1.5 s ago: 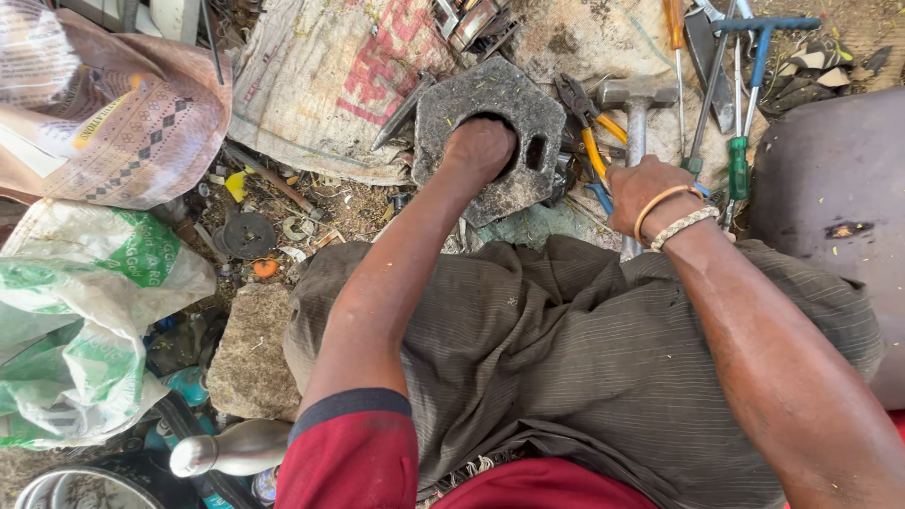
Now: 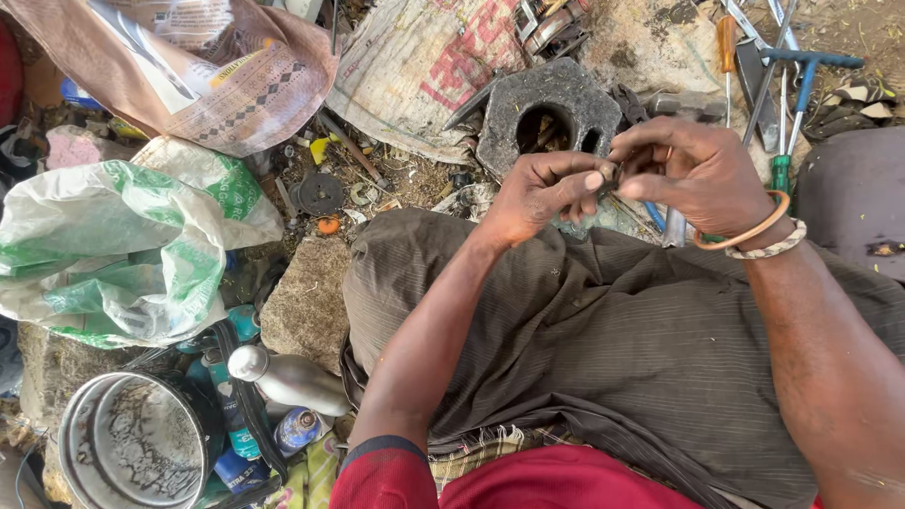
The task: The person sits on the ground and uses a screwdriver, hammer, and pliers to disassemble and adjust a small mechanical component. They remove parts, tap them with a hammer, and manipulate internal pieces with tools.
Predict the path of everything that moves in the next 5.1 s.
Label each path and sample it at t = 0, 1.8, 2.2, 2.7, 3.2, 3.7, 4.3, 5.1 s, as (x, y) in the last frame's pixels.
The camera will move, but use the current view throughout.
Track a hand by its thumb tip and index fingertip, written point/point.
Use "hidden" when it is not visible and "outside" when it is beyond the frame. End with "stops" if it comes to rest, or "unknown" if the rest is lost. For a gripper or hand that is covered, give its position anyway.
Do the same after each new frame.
small grey metal piece: hidden hidden hidden hidden hidden hidden (501, 144) (599, 167)
left hand: (594, 177)/(611, 174) (181, 419)/(114, 442) (547, 500)/(546, 486) (707, 426)/(684, 399) (648, 338)/(619, 313) (610, 197)/(583, 205) (502, 150)/(494, 118) (576, 167)/(604, 143)
right hand: (627, 185)/(618, 150) (618, 127)/(636, 121) (660, 231)/(695, 195) (814, 365)/(839, 291) (774, 394)/(770, 358) (659, 117)/(643, 63) (789, 188)/(790, 162) (666, 205)/(652, 122)

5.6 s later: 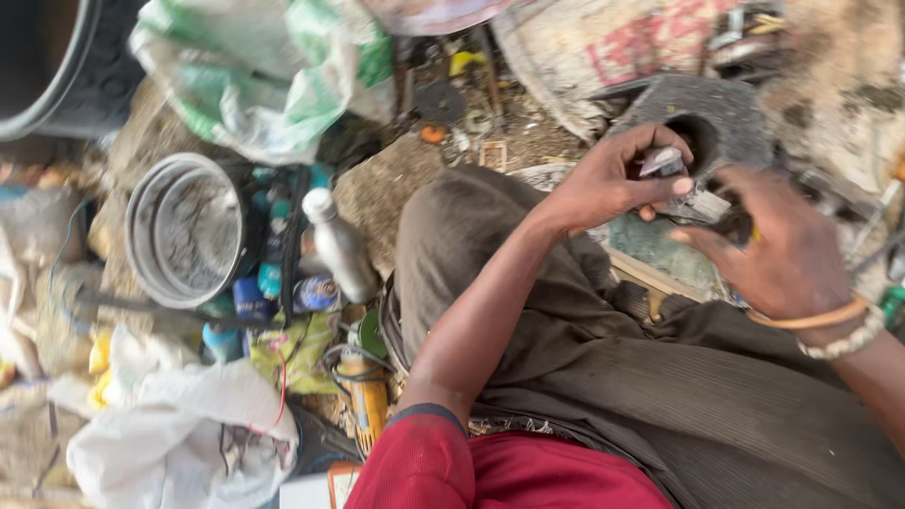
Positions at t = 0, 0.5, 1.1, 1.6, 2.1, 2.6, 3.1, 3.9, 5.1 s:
steel hammer: (766, 255) (766, 255) (766, 255) (766, 255) (766, 255) (766, 255) (766, 255) (766, 255) (809, 242)
small motor with metal frame: (747, 40) (747, 40) (747, 40) (780, 27) (743, 159) (671, 169) (663, 157) (665, 162) (635, 160)
left hand: (686, 183)/(689, 152) (192, 9)/(165, 5) (610, 108)/(597, 113) (611, 93)/(601, 101) (613, 75)/(601, 82) (677, 192)/(660, 105) (665, 173)/(655, 119) (655, 169)/(653, 117) (624, 189)/(609, 134)
right hand: (688, 244)/(731, 181) outside (749, 99)/(836, 58) (715, 27)/outside (704, 153)/(762, 131) (648, 214)/(692, 127) (649, 206)/(691, 115) (649, 201)/(699, 126) (782, 223)/(774, 235)

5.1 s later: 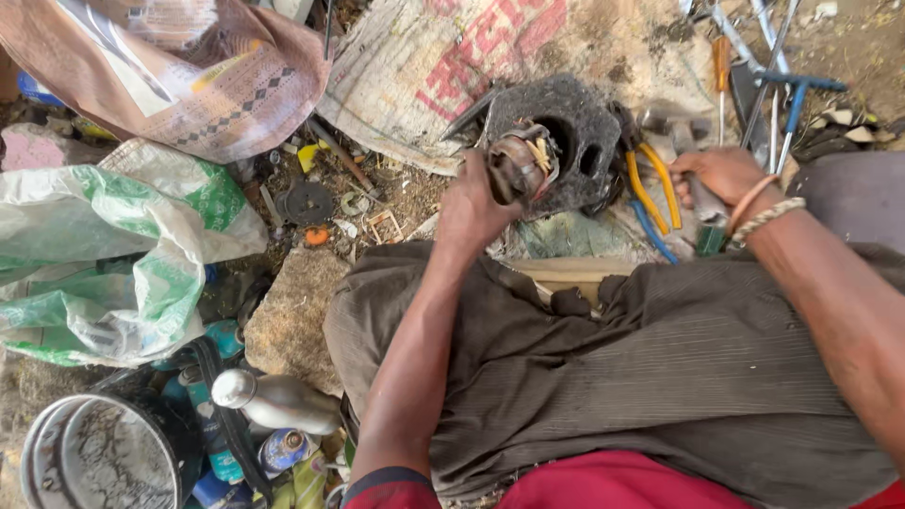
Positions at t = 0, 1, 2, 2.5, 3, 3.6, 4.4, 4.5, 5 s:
steel hammer: (693, 170) (602, 140) (704, 72) (736, 89) stops
blue-handled snips: (651, 226) (651, 226) (651, 226) (677, 176) (801, 118) (485, 203) (455, 187) (461, 190) (469, 192)
small motor with metal frame: (520, 164) (526, 158) (510, 150) (517, 160) (419, 102) (411, 124) (407, 121) (407, 122) (413, 130)
left hand: (525, 200)/(485, 158) (525, 192)/(483, 165) (419, 166)/(386, 133) (521, 181)/(515, 128) (446, 115)/(420, 107) (400, 135)/(362, 97) (389, 129)/(355, 99) (389, 128)/(354, 99) (389, 138)/(379, 113)
right hand: (665, 163)/(663, 173) (606, 207)/(630, 150) (716, 110)/(724, 79) (677, 206)/(689, 178) (803, 123)/(811, 106) (518, 258)/(488, 194) (488, 234)/(457, 194) (487, 235)/(465, 207) (481, 234)/(472, 204)

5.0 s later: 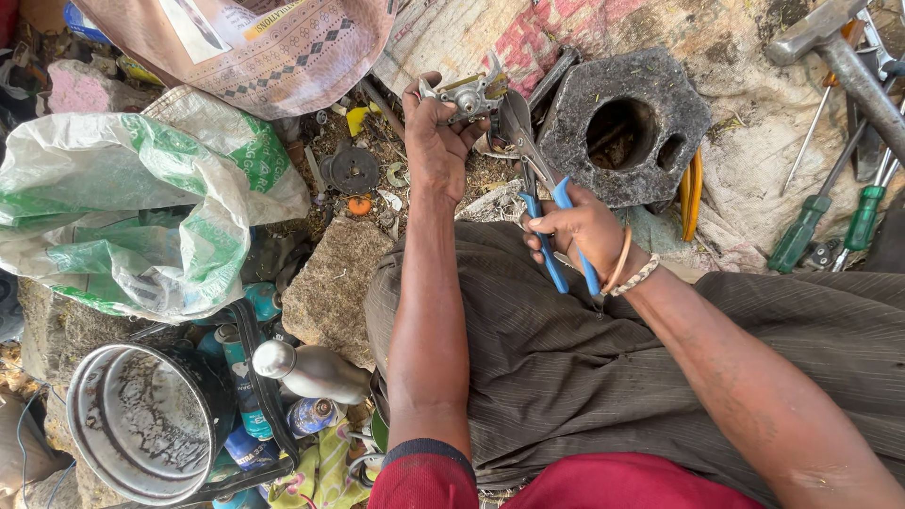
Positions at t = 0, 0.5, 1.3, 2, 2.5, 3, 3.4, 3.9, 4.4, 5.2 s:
blue-handled snips: (540, 181) (744, 101) (769, 126) stops
orange-handled screwdriver: (820, 106) (820, 106) (820, 106) outside (770, 187) (705, 274) (679, 263) (676, 261) (680, 269) (668, 272)
small motor with metal frame: (468, 99) (476, 101) (445, 97) (485, 137) (505, 211) (544, 210) (539, 209) (541, 209) (549, 217) (533, 214)
left hand: (444, 107)/(435, 77) (452, 88)/(441, 67) (432, 79)/(439, 71) (454, 107)/(479, 111) (472, 182)/(527, 187) (515, 171)/(557, 185) (503, 175)/(559, 180) (506, 173)/(560, 183) (526, 185)/(561, 198) (495, 184)/(543, 192)
right hand: (534, 223)/(527, 188) (734, 160)/(768, 75) (842, 109)/(866, 138) outside/(900, 93) (771, 237)/(756, 208) (716, 297)/(705, 264) (719, 296)/(706, 271) (717, 295)/(706, 269) (713, 285)/(696, 271) (695, 309)/(675, 272)

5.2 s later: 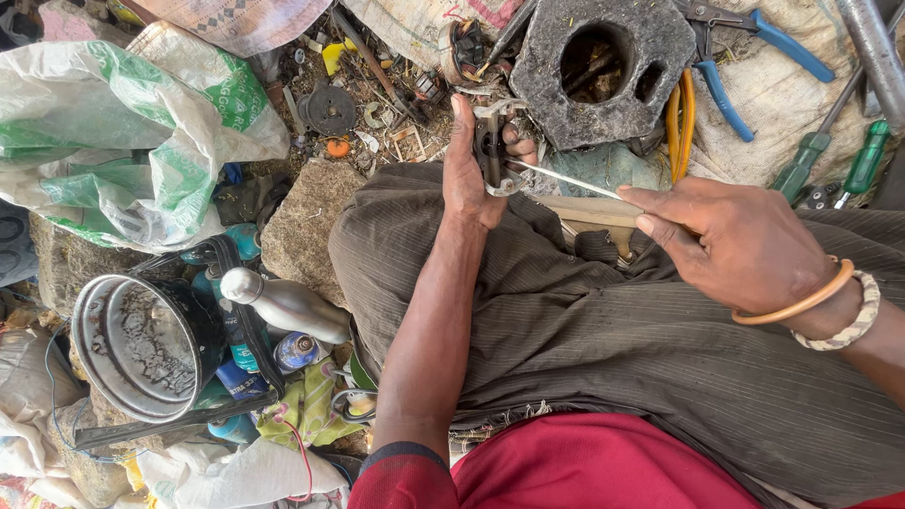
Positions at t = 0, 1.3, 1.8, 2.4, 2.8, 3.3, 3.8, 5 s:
orange-handled screwdriver: (615, 195) (614, 191) (617, 201) (587, 211) (563, 184) (582, 158) (616, 116) (638, 114)
small motor with metal frame: (496, 146) (478, 142) (484, 144) (493, 155) (474, 163) (480, 142) (493, 134) (501, 137)
left hand: (448, 108)/(502, 120) (425, 110)/(487, 108) (430, 110)/(495, 110) (448, 115)/(492, 121) (441, 117)/(484, 130) (431, 116)/(490, 117) (441, 114)/(503, 106) (449, 112)/(514, 105)
right hand: (637, 232)/(624, 197) (629, 224)/(616, 192) (639, 213)/(638, 202) (605, 225)/(588, 213) (625, 219)/(581, 173) (610, 195)/(624, 153) (585, 101)/outside (566, 125)/(594, 119)

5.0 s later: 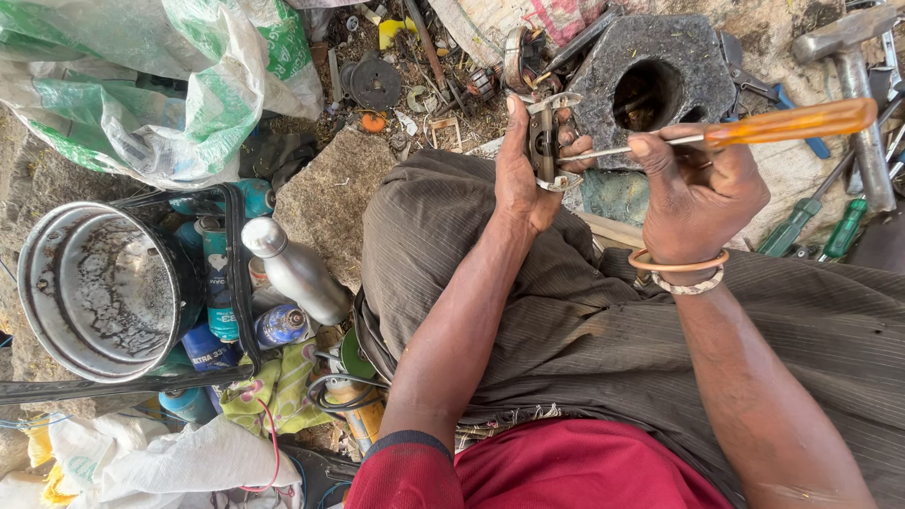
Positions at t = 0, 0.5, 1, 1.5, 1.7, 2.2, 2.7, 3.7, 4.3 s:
orange-handled screwdriver: (714, 136) (705, 146) (686, 124) (672, 133) (679, 119) (767, 104) (615, 138) outside (714, 189)
small motor with metal frame: (549, 141) (547, 141) (543, 138) (543, 140) (544, 140) (548, 145) (563, 141) (578, 126) (567, 142)
left hand: (506, 106)/(566, 115) (503, 107)/(562, 115) (500, 105)/(557, 114) (501, 102)/(556, 113) (501, 102)/(555, 114) (504, 105)/(566, 113) (541, 106)/(589, 128) (549, 89)/(582, 102) (529, 97)/(578, 112)
right hand: (639, 135)/(664, 135) (631, 145)/(657, 147) (619, 151)/(642, 122) (603, 149)/(622, 127) (614, 146)/(636, 114) (694, 120)/(702, 109) (571, 169)/(577, 169) outside (711, 194)/(808, 182)

